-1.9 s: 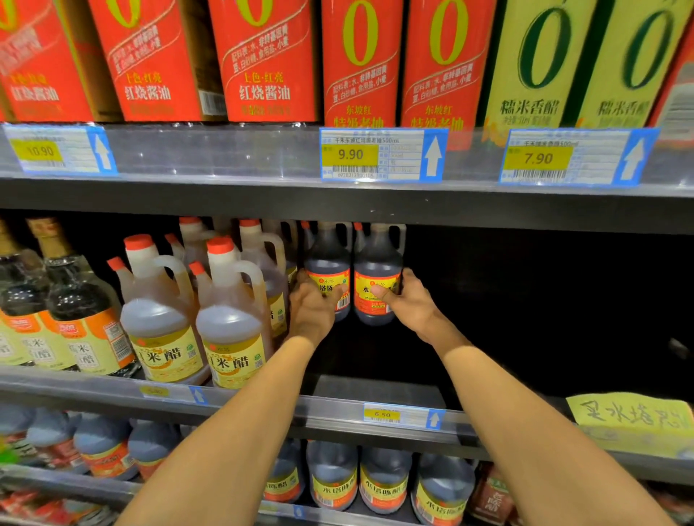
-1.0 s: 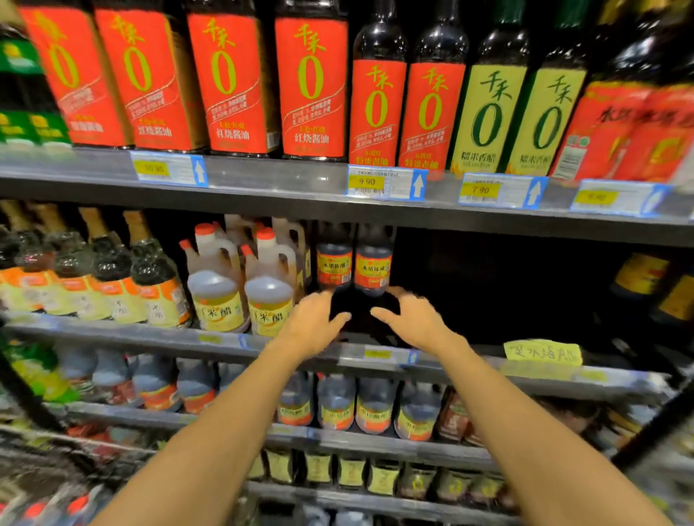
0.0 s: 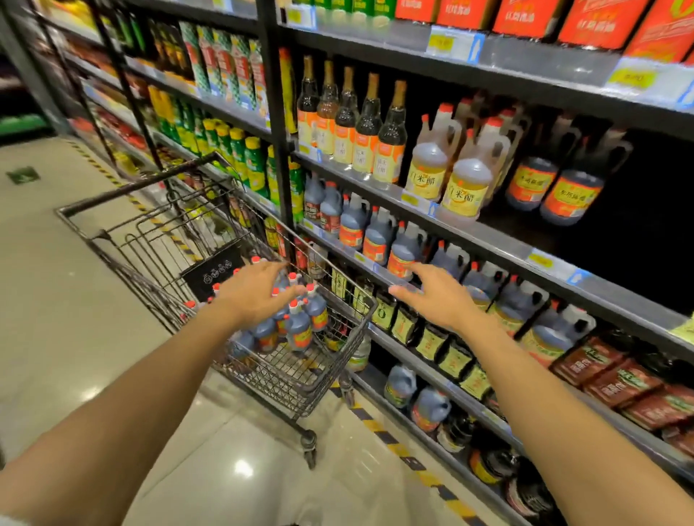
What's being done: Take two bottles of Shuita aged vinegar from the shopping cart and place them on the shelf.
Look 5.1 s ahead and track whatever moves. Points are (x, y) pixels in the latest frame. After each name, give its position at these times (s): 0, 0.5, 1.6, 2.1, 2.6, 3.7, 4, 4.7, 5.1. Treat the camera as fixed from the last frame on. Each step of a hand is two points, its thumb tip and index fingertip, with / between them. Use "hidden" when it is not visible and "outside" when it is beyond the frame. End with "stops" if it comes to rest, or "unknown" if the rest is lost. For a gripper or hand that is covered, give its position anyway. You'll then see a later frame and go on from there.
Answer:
dark vinegar jug with red cap: (298, 326) (298, 326) (297, 316) (285, 327) (287, 330) (284, 309) (274, 273) (266, 153) (389, 166)
dark vinegar jug with red cap: (316, 308) (316, 308) (313, 307) (308, 319) (311, 324) (309, 301) (304, 267) (327, 163) (455, 189)
left hand: (303, 287)/(282, 262) (264, 286)/(244, 267) (301, 316)/(293, 315) (286, 328)/(285, 321) (295, 334)/(278, 326) (296, 316)/(282, 310) (286, 283)/(267, 274) (281, 171)/(266, 154) (402, 188)/(392, 165)
right hand: (390, 286)/(405, 263) (320, 276)/(332, 255) (308, 303)/(309, 295) (300, 314)/(303, 306) (316, 330)/(306, 312) (311, 309)/(303, 295) (304, 275)/(297, 259) (319, 168)/(318, 157) (441, 182)/(447, 179)

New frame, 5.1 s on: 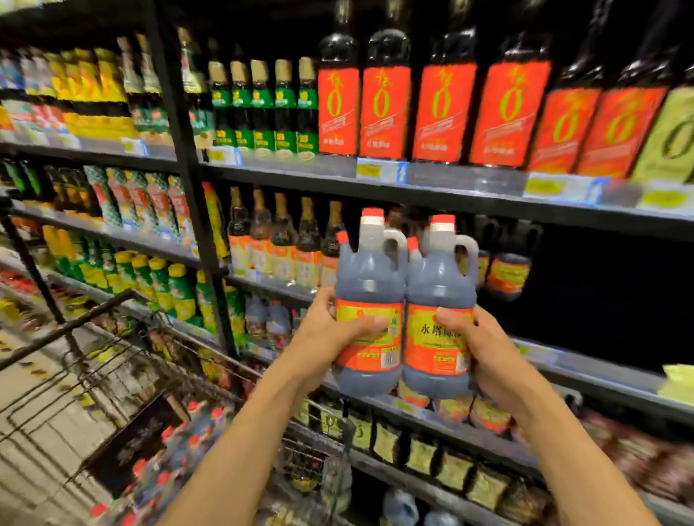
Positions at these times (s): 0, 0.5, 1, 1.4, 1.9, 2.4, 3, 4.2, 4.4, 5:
dark vinegar jug with red cap: (369, 309) (507, 308) (494, 293) (498, 279) (495, 284) (491, 280) (491, 277) (484, 269) stops
dark vinegar jug with red cap: (439, 313) (566, 332) (550, 308) (550, 289) (544, 293) (537, 292) (536, 290) (526, 279) stops
left hand: (386, 327)/(361, 294) (522, 315)/(489, 298) (506, 303)/(479, 284) (508, 290)/(480, 270) (504, 302)/(480, 278) (498, 301)/(482, 291) (502, 305)/(471, 303) (482, 299)/(461, 285) (484, 297)/(459, 284) (480, 297)/(454, 279)
right hand: (431, 317)/(423, 300) (562, 325)/(547, 319) (544, 302)/(537, 297) (545, 286)/(544, 274) (535, 307)/(534, 284) (532, 308)/(530, 287) (525, 307)/(544, 303) (517, 297)/(538, 291) stops

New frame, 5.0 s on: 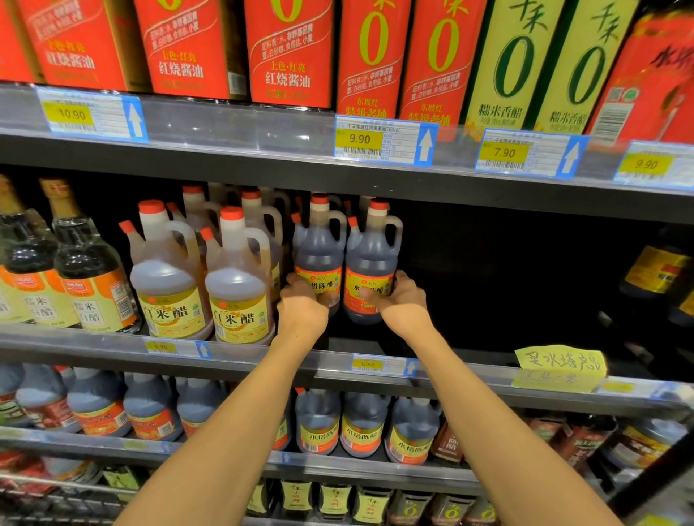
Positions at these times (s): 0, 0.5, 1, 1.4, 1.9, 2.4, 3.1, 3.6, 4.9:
left hand: (322, 299)/(290, 279) (326, 293)/(292, 281) (322, 290)/(289, 277) (324, 292)/(295, 285) (324, 297)/(295, 288) (321, 317)/(303, 309) outside outside outside
right hand: (360, 290)/(382, 280) (358, 286)/(380, 279) (363, 289)/(381, 277) (366, 290)/(384, 279) (367, 294)/(383, 277) (379, 304)/(405, 288) outside/(138, 459) outside outside

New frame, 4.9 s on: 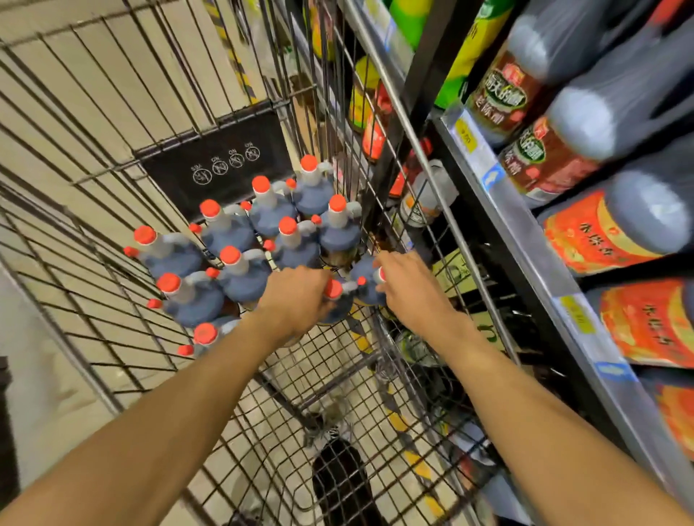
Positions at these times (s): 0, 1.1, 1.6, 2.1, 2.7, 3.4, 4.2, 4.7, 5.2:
dark vinegar jug with red cap: (334, 300) (339, 341) (338, 341) (340, 347) (343, 345) hidden hidden hidden hidden
dark vinegar jug with red cap: (372, 282) (397, 344) (397, 344) (396, 351) (409, 347) hidden hidden hidden hidden
left hand: (335, 297)/(325, 284) (345, 373)/(330, 317) (337, 380)/(335, 317) (343, 390)/(340, 323) (345, 388)/(346, 338) unknown
right hand: (385, 284)/(379, 264) (393, 355)/(395, 316) (393, 375)/(390, 325) (390, 385)/(391, 325) (398, 380)/(396, 323) unknown

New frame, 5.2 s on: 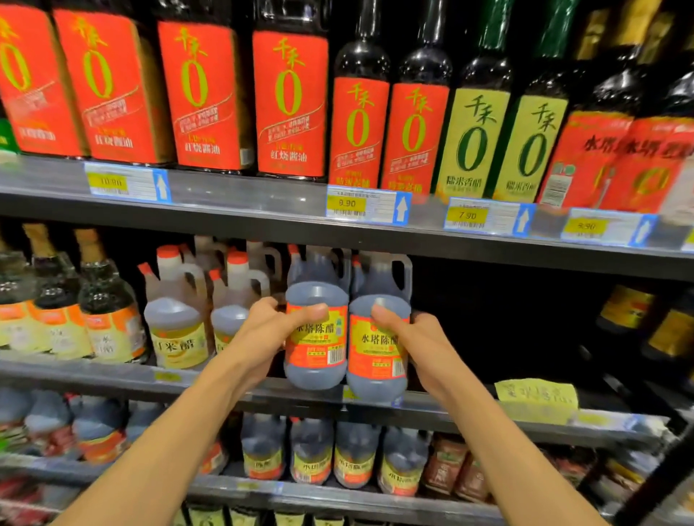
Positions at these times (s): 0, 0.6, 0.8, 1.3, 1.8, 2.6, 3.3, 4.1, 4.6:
dark vinegar jug with red cap: (378, 331) (370, 323) (372, 324) (374, 331) (374, 331) (364, 330) (369, 329) (385, 332) (385, 332)
left hand: (327, 311)/(304, 304) (328, 336)/(318, 304) (327, 338)/(317, 306) (327, 347)/(316, 313) (325, 351)/(313, 332) (330, 349)/(297, 342) (327, 350)/(296, 341) (290, 373)/(256, 334) outside
right hand: (370, 314)/(371, 316) (364, 342)/(373, 306) (366, 347)/(373, 311) (369, 354)/(377, 315) (371, 354)/(381, 324) (361, 355)/(373, 326) (351, 354)/(380, 321) (374, 357)/(402, 346) outside/(26, 493)

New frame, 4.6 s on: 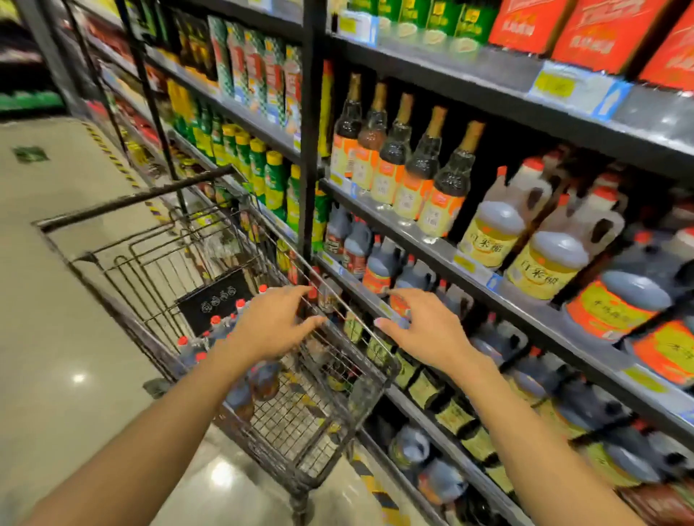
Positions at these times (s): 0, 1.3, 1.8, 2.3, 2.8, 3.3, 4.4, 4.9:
dark vinegar jug with red cap: (239, 398) (234, 389) (238, 391) (231, 363) (222, 309) (214, 331) outside outside
dark vinegar jug with red cap: (264, 377) (257, 370) (257, 373) (258, 345) (265, 286) (325, 297) outside outside
left hand: (328, 315)/(312, 286) (232, 373)/(222, 371) (236, 373)/(232, 379) (223, 353)/(219, 351) (224, 290)/(209, 291) (254, 246)/(245, 232) outside outside
right hand: (376, 316)/(390, 287) (260, 358)/(248, 355) (261, 361)/(254, 359) (258, 338)/(253, 334) (257, 269)/(259, 261) (344, 216)/(342, 218) outside outside

